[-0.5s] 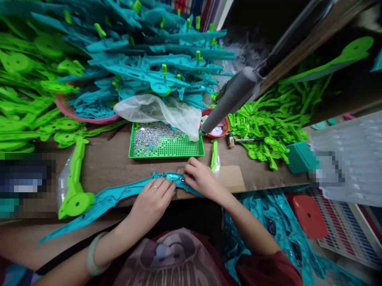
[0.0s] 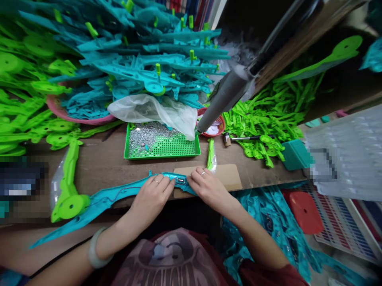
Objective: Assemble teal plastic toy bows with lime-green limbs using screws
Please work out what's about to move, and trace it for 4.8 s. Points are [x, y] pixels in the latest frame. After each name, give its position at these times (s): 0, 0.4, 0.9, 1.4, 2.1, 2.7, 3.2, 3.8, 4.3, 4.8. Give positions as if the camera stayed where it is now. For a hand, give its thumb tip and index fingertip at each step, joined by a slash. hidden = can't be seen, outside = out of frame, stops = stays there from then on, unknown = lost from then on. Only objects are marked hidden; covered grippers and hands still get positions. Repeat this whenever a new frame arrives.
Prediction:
left hand: [168, 187]/[174, 181] [165, 185]/[173, 179] [166, 185]/[173, 179] [164, 184]/[173, 180] [166, 184]/[171, 182] [165, 185]/[173, 181] [165, 186]/[172, 181] [177, 195]/[183, 186] [187, 196]/[189, 192] [188, 190]/[189, 185]
right hand: [190, 183]/[189, 181] [192, 187]/[190, 184] [194, 187]/[189, 184] [193, 188]/[188, 186] [185, 188]/[187, 192] [200, 197]/[192, 191] [191, 189]/[192, 188] [193, 187]/[190, 183] [197, 186]/[191, 187] [195, 187]/[190, 188]

